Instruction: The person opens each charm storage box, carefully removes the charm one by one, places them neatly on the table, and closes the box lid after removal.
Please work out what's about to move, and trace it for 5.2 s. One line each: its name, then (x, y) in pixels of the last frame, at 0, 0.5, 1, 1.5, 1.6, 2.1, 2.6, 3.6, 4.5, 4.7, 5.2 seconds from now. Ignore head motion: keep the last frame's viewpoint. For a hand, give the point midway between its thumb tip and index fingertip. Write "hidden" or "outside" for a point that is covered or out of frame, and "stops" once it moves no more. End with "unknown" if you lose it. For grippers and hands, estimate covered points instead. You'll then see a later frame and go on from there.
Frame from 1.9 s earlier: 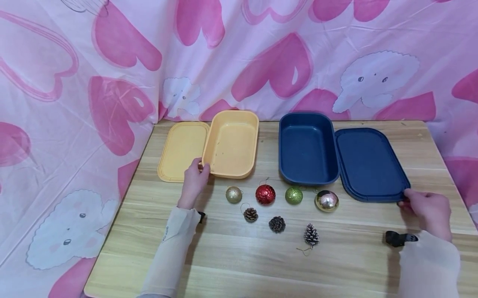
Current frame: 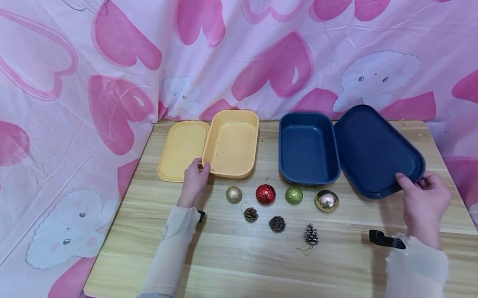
dark blue plastic lid: hidden (371, 149) (368, 143) (355, 144) (352, 143) (339, 145) (325, 147) (312, 145) stops

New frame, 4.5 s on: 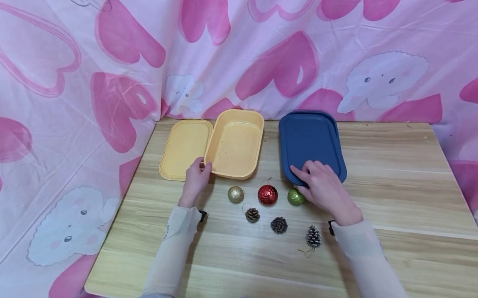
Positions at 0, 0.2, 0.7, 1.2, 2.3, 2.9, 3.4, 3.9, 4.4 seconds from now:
left hand: (209, 161) (209, 161) (209, 161) (209, 161) (209, 161) (209, 162) (206, 161) (170, 166) (157, 174)
right hand: (295, 179) (296, 178) (296, 176) (294, 173) (288, 171) unknown

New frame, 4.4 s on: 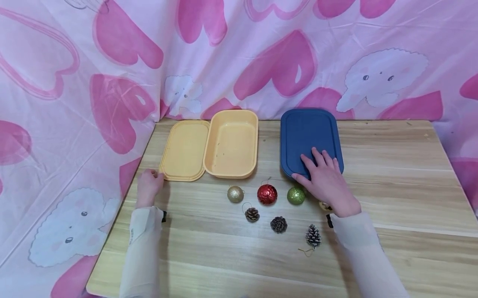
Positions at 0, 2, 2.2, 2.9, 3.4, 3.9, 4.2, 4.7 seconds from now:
yellow plastic lid: (185, 150) (176, 152) (176, 151) (176, 147) (176, 136) (186, 132) (200, 133) (215, 136)
left hand: (157, 175) (158, 166) (158, 164) (157, 161) (158, 155) (174, 156) (192, 155) (212, 156)

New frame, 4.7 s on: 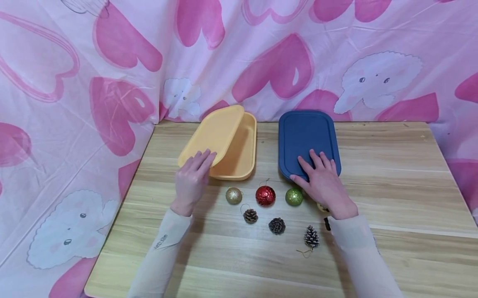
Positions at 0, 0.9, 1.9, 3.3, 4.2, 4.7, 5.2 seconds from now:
yellow plastic lid: (213, 137) (225, 138) (229, 141) stops
left hand: (211, 157) (233, 156) (245, 169) (207, 152) (203, 159) (202, 157) (208, 159)

